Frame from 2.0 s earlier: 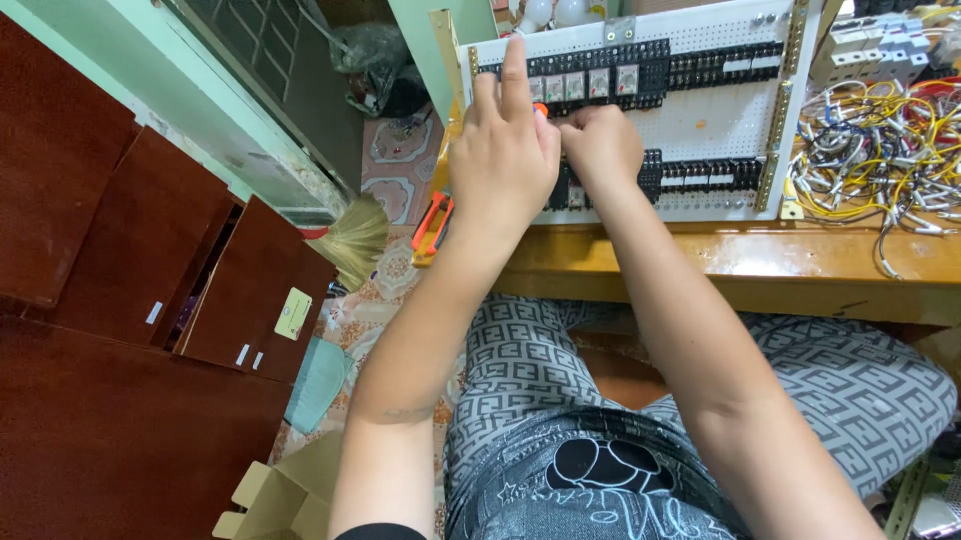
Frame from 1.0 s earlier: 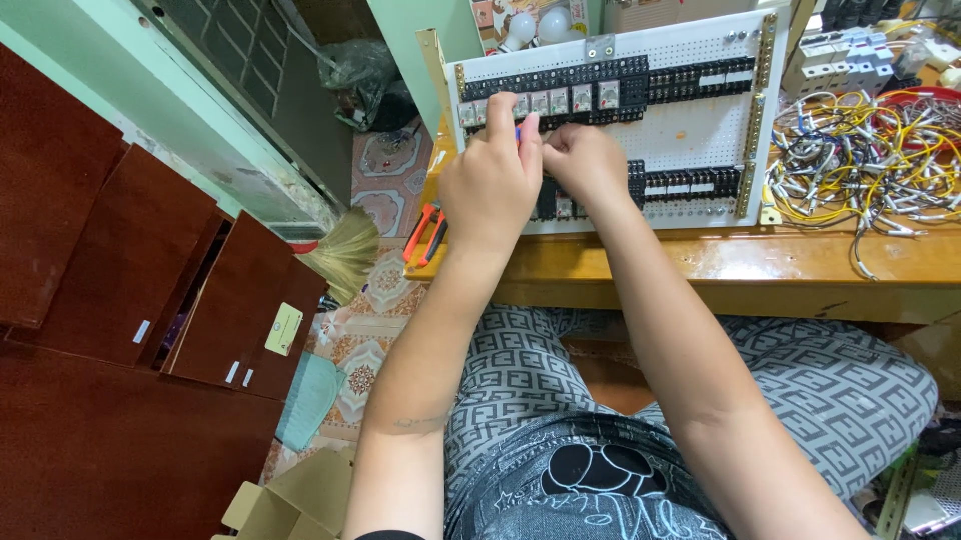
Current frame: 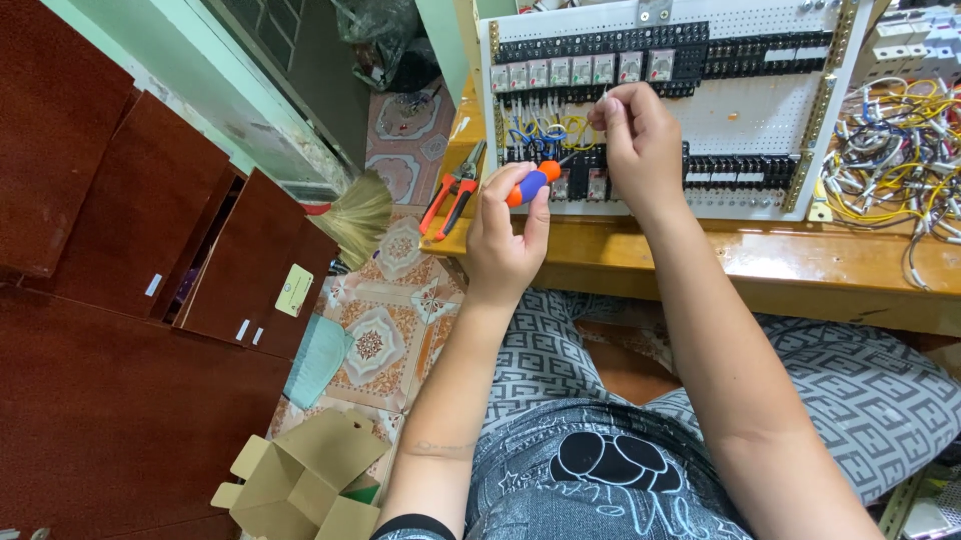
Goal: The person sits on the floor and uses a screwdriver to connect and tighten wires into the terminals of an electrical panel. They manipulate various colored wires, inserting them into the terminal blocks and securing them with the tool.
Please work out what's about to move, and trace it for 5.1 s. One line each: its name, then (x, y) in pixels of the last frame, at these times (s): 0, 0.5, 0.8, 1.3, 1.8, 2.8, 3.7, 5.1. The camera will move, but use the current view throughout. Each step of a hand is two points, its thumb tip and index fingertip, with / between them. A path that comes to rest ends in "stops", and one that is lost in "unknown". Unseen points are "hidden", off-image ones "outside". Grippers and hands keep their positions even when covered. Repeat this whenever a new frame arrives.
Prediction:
orange and blue screwdriver: (539, 180) (555, 184) (563, 183) (571, 180) (585, 180) (592, 194) (578, 186) (564, 172)
short yellow wire: (589, 123) (595, 125) (592, 128) (592, 127) (591, 118) (586, 120) (728, 102) hidden
left hand: (546, 191)/(523, 167) (553, 211)/(551, 187) (564, 215)/(570, 188) (587, 191)/(562, 156) (601, 220)/(591, 167) (594, 204)/(594, 148) (602, 210)/(580, 161) (581, 182)/(553, 137)
right hand: (611, 105)/(603, 108) (611, 108)/(604, 112) (607, 109)/(602, 114) (606, 110)/(600, 115) (601, 110)/(593, 113) (591, 114)/(591, 118) (764, 100)/(737, 106) (609, 145)/(603, 146)

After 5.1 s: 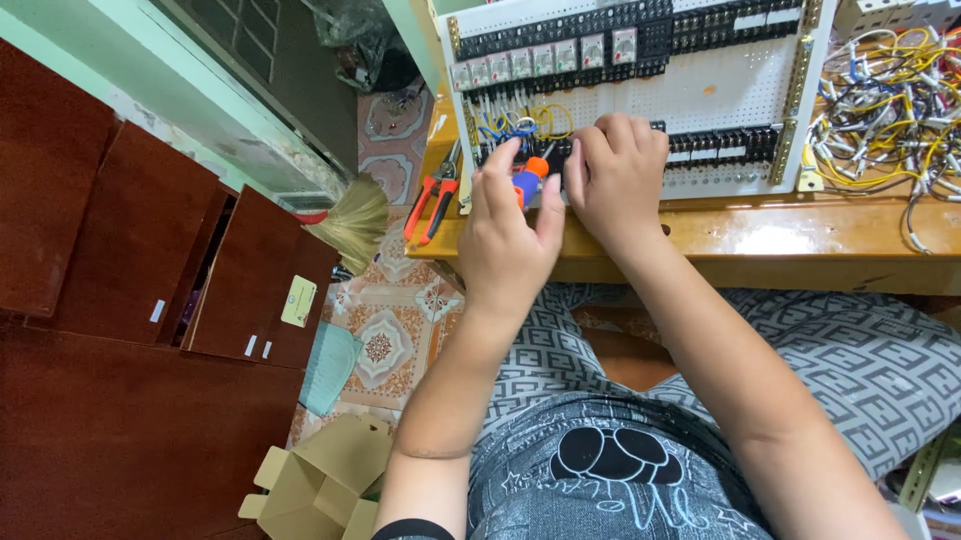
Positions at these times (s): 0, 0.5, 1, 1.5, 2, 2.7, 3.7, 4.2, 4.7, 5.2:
orange and blue screwdriver: (530, 177) (536, 174) (541, 186) (544, 181) (544, 180) (556, 185) (517, 110) (520, 84) (487, 104) (494, 111)
left hand: (548, 186)/(515, 142) (547, 180)/(536, 162) (539, 205)/(547, 181) (541, 201)/(546, 182) (543, 198)/(541, 179) (583, 181)/(562, 170) (511, 111)/(513, 65) (511, 77)/(497, 38) (491, 110)/(484, 78) (495, 123)/(490, 97)
right hand: (580, 141)/(575, 142) (582, 172)/(578, 151) (590, 164)/(595, 160) (590, 164)/(595, 160) (590, 165)/(595, 161) (589, 160)/(594, 155) (539, 119)/(540, 113) (536, 124)/(542, 124) (539, 123)/(538, 119) (537, 119)/(538, 114)

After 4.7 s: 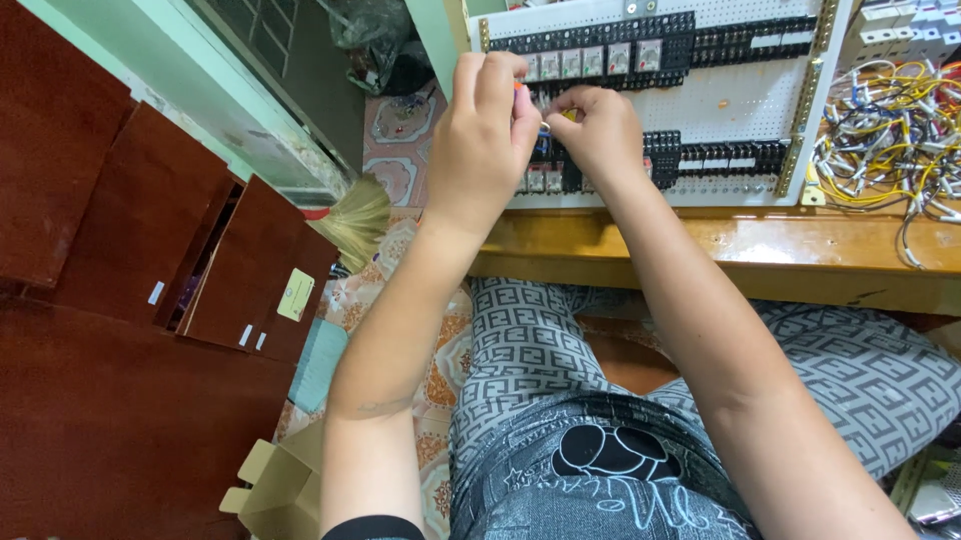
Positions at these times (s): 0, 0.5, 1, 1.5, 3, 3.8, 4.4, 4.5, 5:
orange and blue screwdriver: (520, 90) (526, 98) (503, 175) (521, 188) (478, 227) (517, 204) (534, 183) (542, 177) (536, 193)
black wire: (547, 123) (546, 114) (602, 123) (647, 128) (573, 144) stops
left hand: (522, 97)/(520, 64) (525, 110)/(524, 83) (507, 178)/(481, 147) (524, 202)/(511, 185) (479, 236)/(445, 216) (532, 223)/(513, 204) (539, 214)/(546, 186) (547, 207)/(562, 176) (539, 217)/(526, 167)
right hand: (557, 120)/(556, 117) (557, 115)/(557, 112) (683, 61)/(681, 69) (759, 100)/(771, 101) (575, 165)/(585, 141) (583, 162)/(591, 167) stops

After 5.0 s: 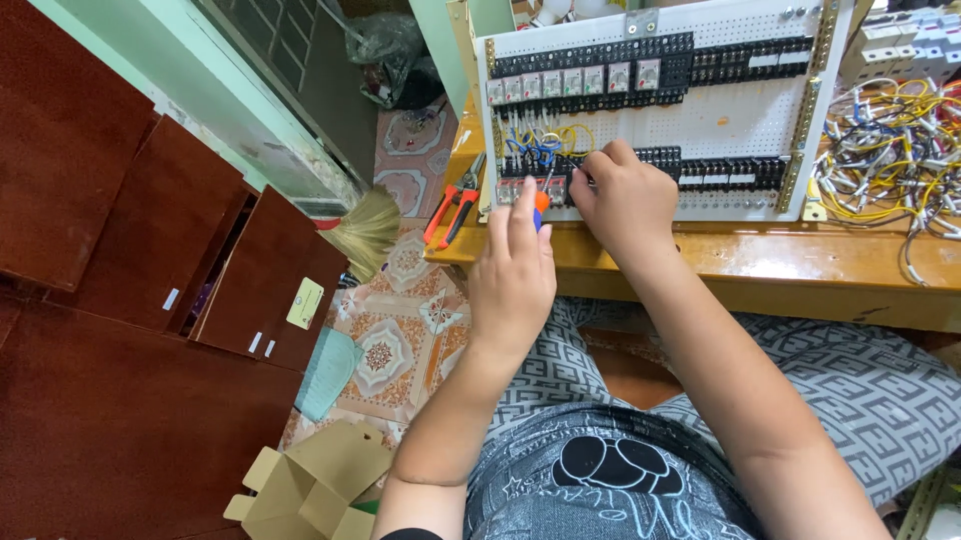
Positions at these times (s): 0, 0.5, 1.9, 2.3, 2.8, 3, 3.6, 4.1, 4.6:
orange and blue screwdriver: (539, 207) (532, 210) (519, 219) (517, 214) (537, 198) (545, 192) (546, 194) (536, 200) (530, 202)
left hand: (541, 230)/(530, 181) (548, 220)/(513, 181) (530, 234)/(508, 222) (527, 230)/(506, 221) (545, 215)/(532, 201) (556, 215)/(558, 191) (549, 210)/(532, 166) (542, 208)/(511, 176) (531, 214)/(515, 201)
right hand: (584, 175)/(594, 177) (566, 160)/(569, 160) (865, 67)/(892, 60) (632, 142)/(632, 135) (580, 152)/(580, 146) (587, 155)/(570, 142) (588, 145)/(576, 137) (584, 145)/(577, 132) (582, 146)/(570, 143)

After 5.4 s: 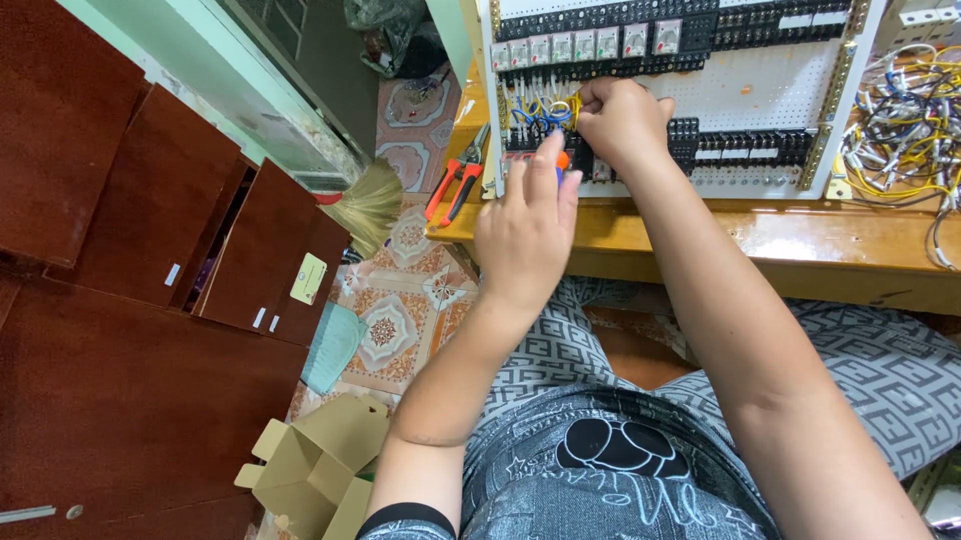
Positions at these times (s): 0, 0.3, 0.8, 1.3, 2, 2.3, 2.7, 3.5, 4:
orange and blue screwdriver: (560, 165) (553, 150) (552, 165) (544, 175) (525, 130) (540, 109) (588, 94) hidden hidden
left hand: (574, 170)/(550, 130) (552, 153)/(539, 151) (561, 183)/(538, 124) (550, 192)/(528, 163) (530, 147)/(511, 125) (541, 133)/(537, 96) (580, 58)/(560, 38) (577, 64)/(561, 29) (554, 69)/(541, 60)
right hand: (589, 117)/(581, 111) (589, 119)/(580, 116) (588, 118)/(582, 114) (589, 103)/(590, 105) (591, 121)/(587, 98) (591, 119)/(588, 112) (588, 119)/(597, 129) (583, 123)/(598, 125) (595, 112)/(597, 99)

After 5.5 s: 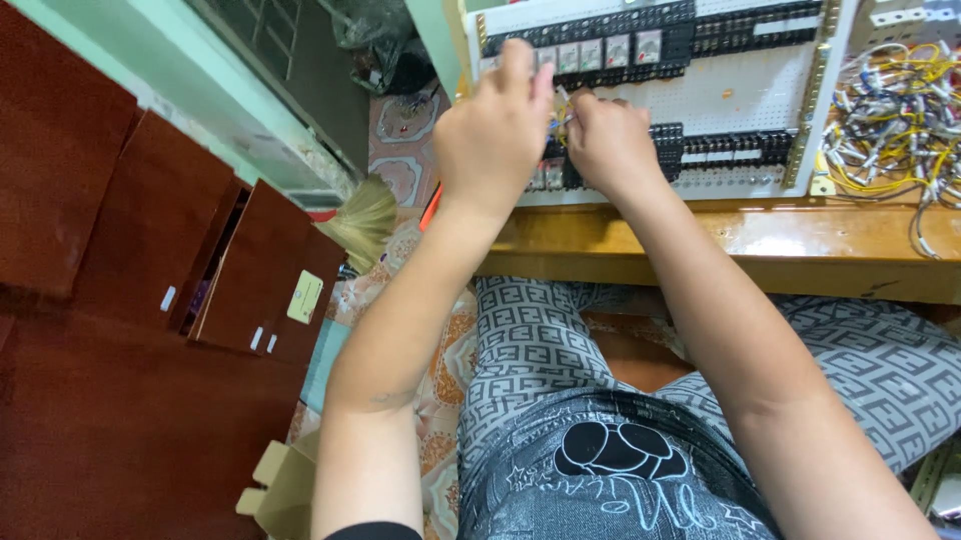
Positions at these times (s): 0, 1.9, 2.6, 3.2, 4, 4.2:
orange and blue screwdriver: (547, 81) (563, 348) (575, 347) (459, 247) (517, 188) (525, 169)
looped yellow wire: (565, 112) (844, 60) hidden hidden hidden hidden
left hand: (538, 65)/(516, 59) (538, 338)/(541, 322) (559, 337)/(556, 320) (457, 267)/(425, 245) (512, 225)/(513, 207) (526, 208)/(524, 192)
right hand: (575, 119)/(581, 118) (856, 64)/(837, 55) (960, 73)/(933, 98) (627, 358)/(623, 348) (568, 186)/(569, 151) (553, 168)/(551, 148)

